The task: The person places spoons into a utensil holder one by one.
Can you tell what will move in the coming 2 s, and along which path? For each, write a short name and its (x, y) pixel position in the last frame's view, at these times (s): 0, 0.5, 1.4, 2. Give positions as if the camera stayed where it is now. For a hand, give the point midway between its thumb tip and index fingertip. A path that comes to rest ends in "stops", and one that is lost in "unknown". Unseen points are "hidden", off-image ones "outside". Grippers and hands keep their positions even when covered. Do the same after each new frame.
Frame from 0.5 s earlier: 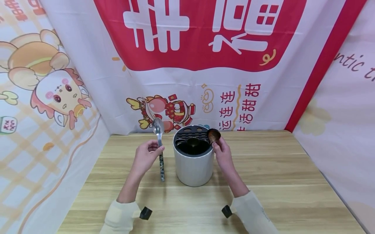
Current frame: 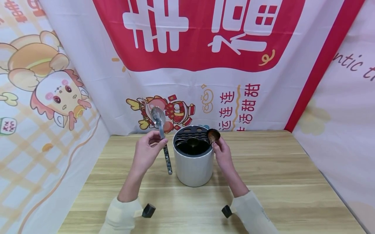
metal spoon with dark patterned handle: (163, 140) (170, 133) (180, 127) (184, 134)
left hand: (163, 138) (170, 130) (180, 125) (183, 130)

